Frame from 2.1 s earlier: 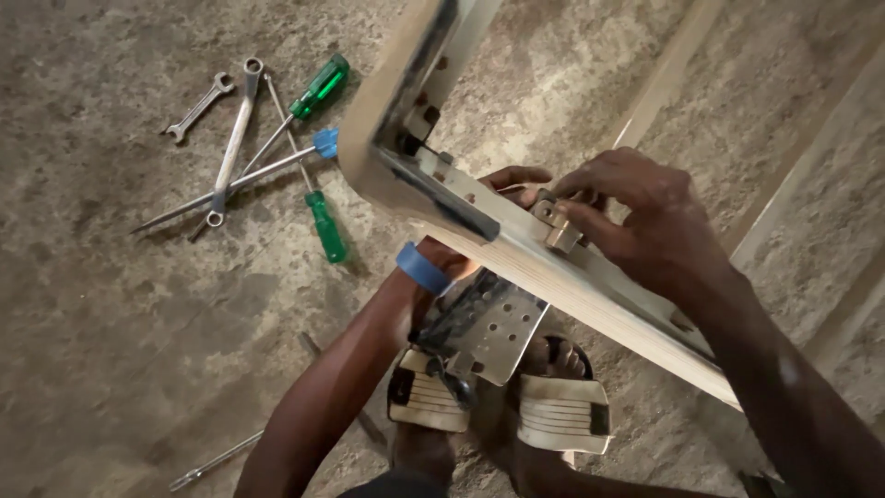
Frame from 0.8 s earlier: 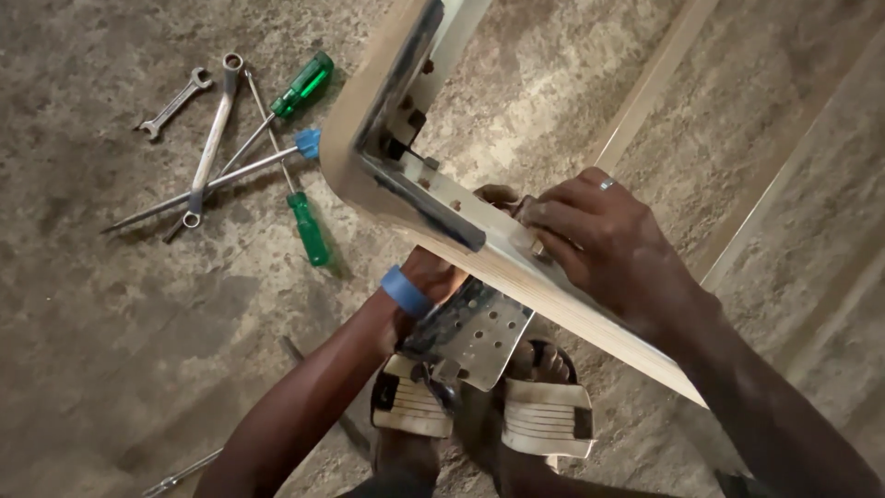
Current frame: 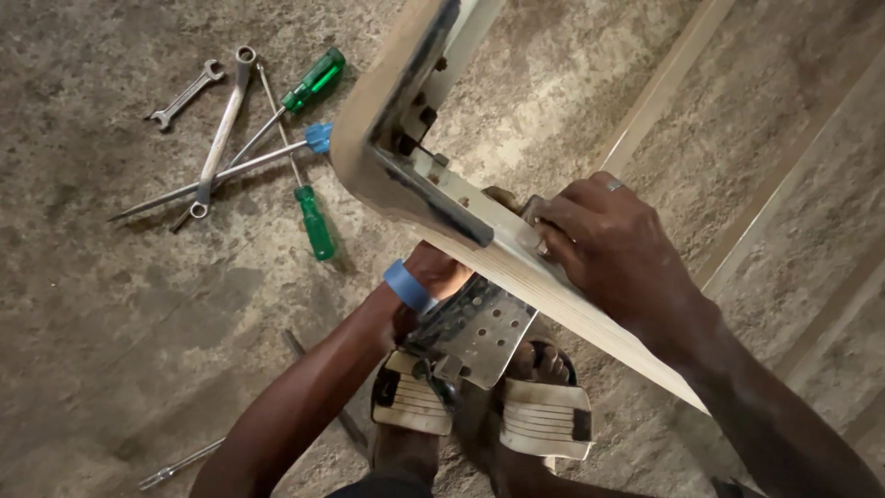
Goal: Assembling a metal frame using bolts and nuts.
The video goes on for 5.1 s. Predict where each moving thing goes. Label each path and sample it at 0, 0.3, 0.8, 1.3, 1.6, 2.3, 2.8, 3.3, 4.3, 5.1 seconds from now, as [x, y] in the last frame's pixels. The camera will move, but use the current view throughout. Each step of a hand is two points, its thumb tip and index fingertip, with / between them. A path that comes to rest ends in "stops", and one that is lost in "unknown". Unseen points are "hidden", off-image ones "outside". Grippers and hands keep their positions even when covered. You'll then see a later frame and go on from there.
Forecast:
small metal clamp with bolt: [538, 224] [533, 221] [538, 220] [552, 219] [561, 222] stops
left hand: [492, 225]/[509, 208] [485, 223]/[504, 203] [494, 223]/[508, 210] [492, 240]/[503, 218] [479, 225]/[492, 219] [495, 226]/[500, 216] [498, 225]/[504, 219] [503, 237]/[508, 228] [489, 227]/[495, 220] [493, 240]/[498, 225]
right hand: [538, 239]/[537, 227] [534, 234]/[543, 233] [531, 223]/[546, 216] [543, 233]/[556, 221] [543, 233]/[558, 223] [552, 235]/[570, 222] [554, 234]/[566, 221] [545, 235]/[560, 216] [546, 235]/[561, 205] [550, 237]/[562, 213]

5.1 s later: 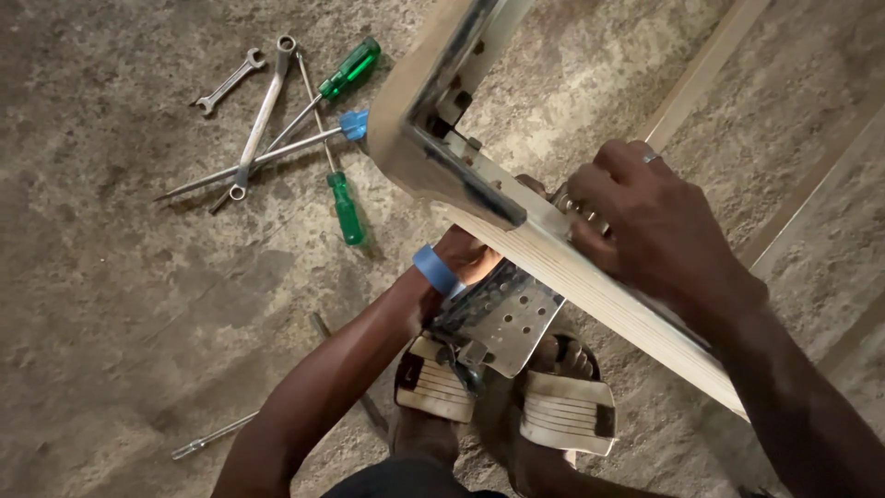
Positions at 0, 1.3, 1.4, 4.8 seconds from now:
small metal clamp with bolt: [582, 212] hidden hidden [533, 275]
left hand: [510, 234]/[516, 220] [511, 248]/[521, 236] [520, 232]/[525, 235] [234, 368]/[201, 372]
right hand: [570, 226]/[583, 203] [587, 220]/[599, 217] [579, 226]/[597, 216] unknown

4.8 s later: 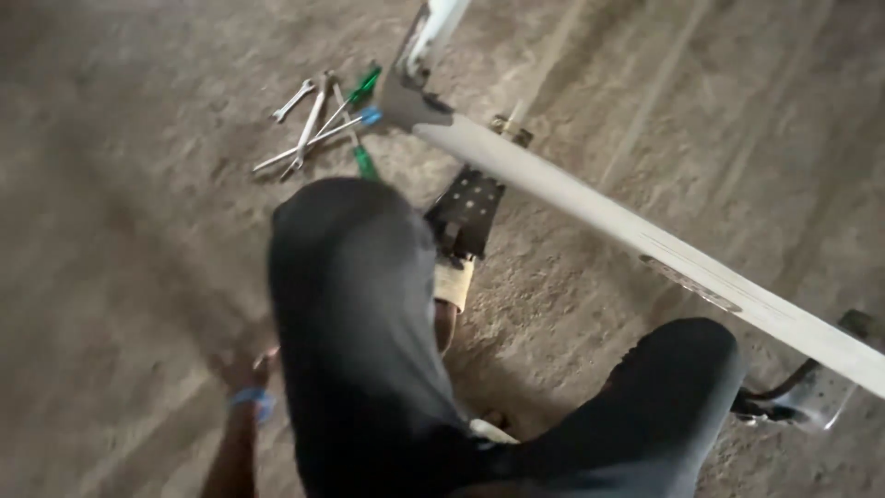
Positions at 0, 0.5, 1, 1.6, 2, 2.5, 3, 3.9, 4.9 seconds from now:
T-handle socket wrench: hidden [266, 351] [107, 193] outside [753, 60] [671, 50] [672, 94] [677, 91] [670, 64]
left hand: [270, 360]/[240, 366] [257, 369]/[253, 368] [32, 433]/[55, 444] [495, 15]/[487, 84] [707, 98]/[724, 87] [658, 93]/[665, 105] [641, 144]/[660, 147] [648, 142]/[641, 154] [637, 90]/[595, 156]

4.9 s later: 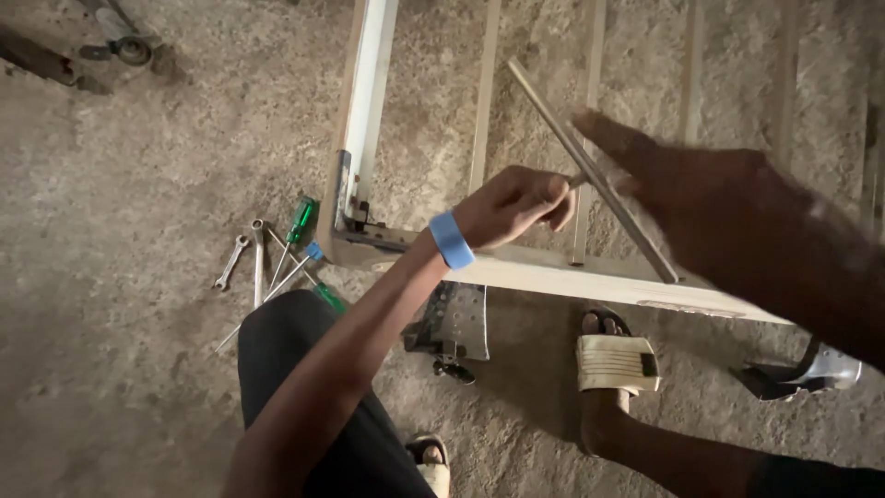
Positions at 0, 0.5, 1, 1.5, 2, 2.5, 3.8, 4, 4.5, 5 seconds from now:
T-handle socket wrench: [581, 177] [563, 177] [561, 199] [554, 171] [574, 182] [560, 161] [549, 166] [555, 172] [529, 166] [523, 167]
left hand: [563, 191]/[551, 231] [552, 183]/[559, 232] [555, 187]/[528, 230] [554, 202]/[568, 209] [564, 202]/[580, 206] [554, 189]/[559, 204] [549, 209]/[566, 195] [532, 196]/[551, 179] [515, 192]/[525, 181] [522, 195]/[517, 187]
right hand: [638, 185]/[591, 170] [595, 210]/[616, 216] [605, 180]/[552, 164] [566, 188]/[565, 170] [648, 179]/[563, 169] [566, 175]/[619, 167] [570, 190]/[589, 167] [575, 176]/[594, 174] [553, 171]/[574, 153] [547, 171]/[555, 143]

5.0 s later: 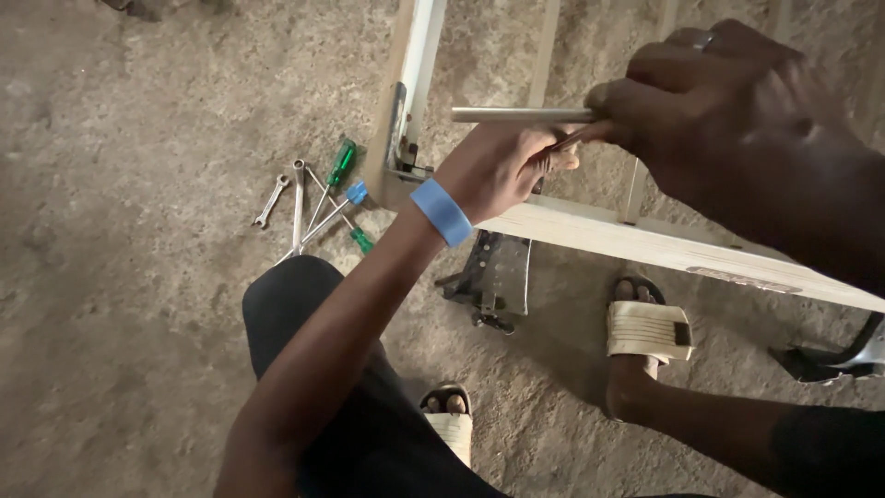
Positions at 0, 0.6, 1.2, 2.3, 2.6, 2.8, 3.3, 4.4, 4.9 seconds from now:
T-handle socket wrench: [574, 136] [560, 129] [568, 145] [557, 136] [566, 147] [550, 138] [564, 137] [558, 142] [551, 135]
left hand: [565, 167]/[561, 158] [551, 152]/[561, 152] [544, 177]/[562, 155] [530, 177]/[536, 180] [535, 179]/[542, 179] [534, 172]/[545, 166] [530, 172]/[516, 181] [529, 174]/[534, 172] [526, 172]/[515, 181]
right hand: [605, 140]/[618, 111] [625, 117]/[552, 90] [605, 137]/[600, 83] [610, 87]/[587, 30] [635, 120]/[578, 80] [620, 123]/[578, 78] [581, 112]/[540, 65] [596, 122]/[592, 51] [580, 118]/[547, 80]

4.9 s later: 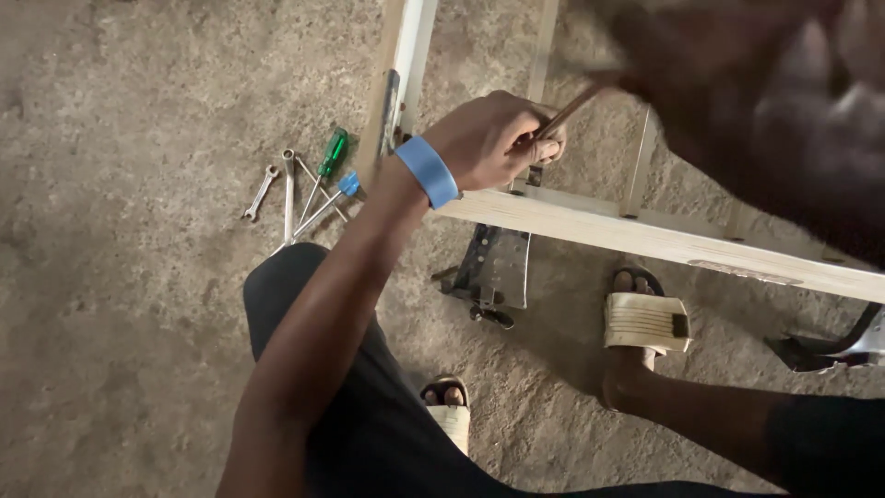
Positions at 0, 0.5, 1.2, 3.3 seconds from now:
T-handle socket wrench: [570, 109] [567, 121] [563, 124] [598, 180]
left hand: [543, 149]/[531, 158] [538, 156]/[542, 156] [541, 155]/[547, 153] [410, 167]/[376, 122]
right hand: [602, 89]/[568, 48] [617, 78]/[588, 15] [581, 102]/[601, 68] [652, 93]/[587, 62]

